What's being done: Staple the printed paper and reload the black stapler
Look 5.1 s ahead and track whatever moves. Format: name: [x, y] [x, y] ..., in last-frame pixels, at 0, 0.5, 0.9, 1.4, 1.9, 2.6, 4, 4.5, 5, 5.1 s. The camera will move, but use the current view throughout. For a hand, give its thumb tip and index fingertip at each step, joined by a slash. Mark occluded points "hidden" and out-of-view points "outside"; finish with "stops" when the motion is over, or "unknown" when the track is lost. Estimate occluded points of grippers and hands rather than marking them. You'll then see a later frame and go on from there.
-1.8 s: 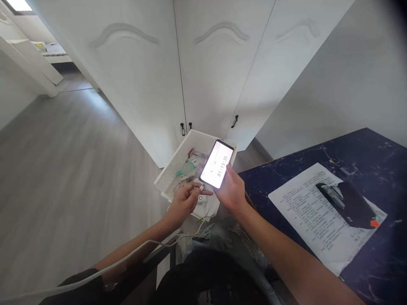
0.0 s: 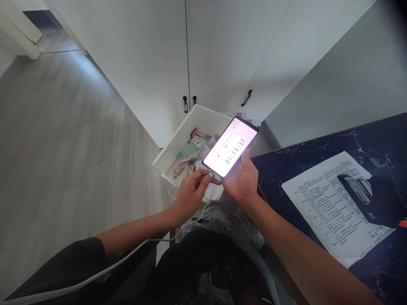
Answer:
white wired earphones: [209, 177] [210, 175] [212, 184] [211, 184] [208, 185] [211, 180] [213, 188] [214, 184] stops
left hand: [211, 176]/[213, 178] [212, 174]/[214, 177] [212, 176]/[214, 179] [212, 175]/[211, 179] [212, 175]/[206, 171] [213, 178]/[214, 188] [214, 181]/[215, 191] [215, 181]/[215, 188] stops
right hand: [246, 145]/[229, 134] [246, 143]/[228, 135] [243, 144]/[224, 137] [243, 147]/[220, 138] [241, 150]/[219, 141] [255, 145]/[229, 138] [221, 175]/[218, 140] [227, 163]/[225, 137] [230, 165]/[226, 137] [229, 166]/[225, 137]

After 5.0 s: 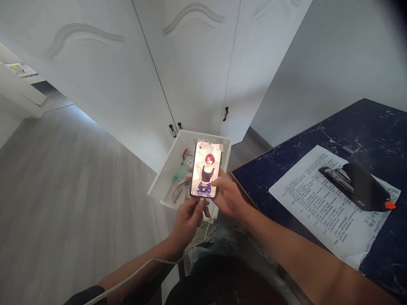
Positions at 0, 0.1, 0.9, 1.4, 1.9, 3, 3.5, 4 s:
black smartphone: [206, 170] [206, 170] [206, 173] [206, 172] [211, 168] [220, 167] stops
white wired earphones: [203, 205] [204, 205] [204, 206] [204, 206] [200, 210] hidden hidden [145, 231]
left hand: [203, 201]/[207, 205] [203, 202]/[207, 205] [204, 202]/[208, 204] [204, 203]/[208, 205] [199, 210]/[202, 218] unknown
right hand: [210, 185]/[204, 159] [210, 186]/[203, 159] [205, 184]/[203, 164] [207, 183]/[203, 162] [213, 176]/[207, 158] [221, 167]/[214, 160] [227, 164]/[216, 159] [228, 165]/[215, 156]

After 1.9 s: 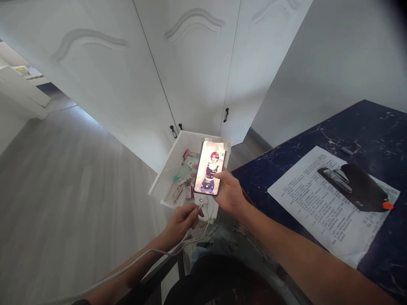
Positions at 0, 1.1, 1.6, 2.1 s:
black smartphone: [210, 168] [219, 166] stops
white wired earphones: [199, 209] hidden hidden [146, 230]
right hand: [212, 176]/[206, 158] [220, 167]/[213, 160] [226, 164]/[216, 159] [227, 165]/[214, 156]

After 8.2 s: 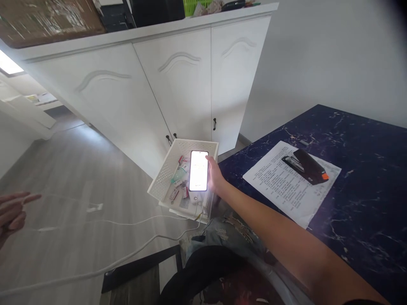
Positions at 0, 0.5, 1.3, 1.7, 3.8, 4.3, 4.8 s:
white wired earphones: hidden [55, 161] [74, 157] hidden hidden hidden [66, 200]

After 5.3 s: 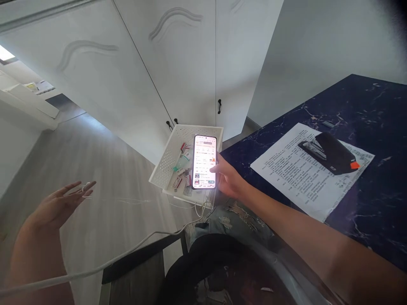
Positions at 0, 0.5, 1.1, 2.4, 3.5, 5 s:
white wired earphones: [85, 190] [76, 181] [81, 176] [89, 173] [91, 174] [96, 173]
left hand: [85, 192]/[84, 184] [77, 183]/[70, 177] [81, 178]/[77, 172] [91, 176]/[91, 167] [92, 176]/[90, 168] [97, 173]/[96, 168]

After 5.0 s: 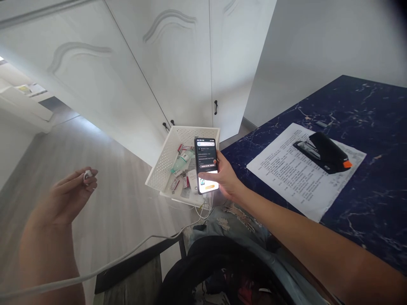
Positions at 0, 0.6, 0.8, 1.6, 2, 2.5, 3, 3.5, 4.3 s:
black smartphone: [207, 165] [204, 161] [202, 164] [197, 161] [185, 156] [184, 155] stops
white wired earphones: [88, 178] [90, 177] [88, 177] [95, 178] [93, 182] [96, 184] [99, 182] [102, 180] [104, 180]
left hand: [90, 178]/[88, 173] [91, 178]/[90, 173] [89, 178]/[89, 173] [95, 177]/[97, 173] [93, 182]/[96, 178] [95, 184]/[98, 179] [98, 183]/[100, 179] [101, 181]/[103, 177] [102, 181]/[104, 177]
right hand: [200, 176]/[206, 152] [216, 150]/[201, 149] [217, 149]/[195, 151] [206, 149]/[192, 150] [191, 145]/[180, 146] [191, 149]/[181, 148] stops

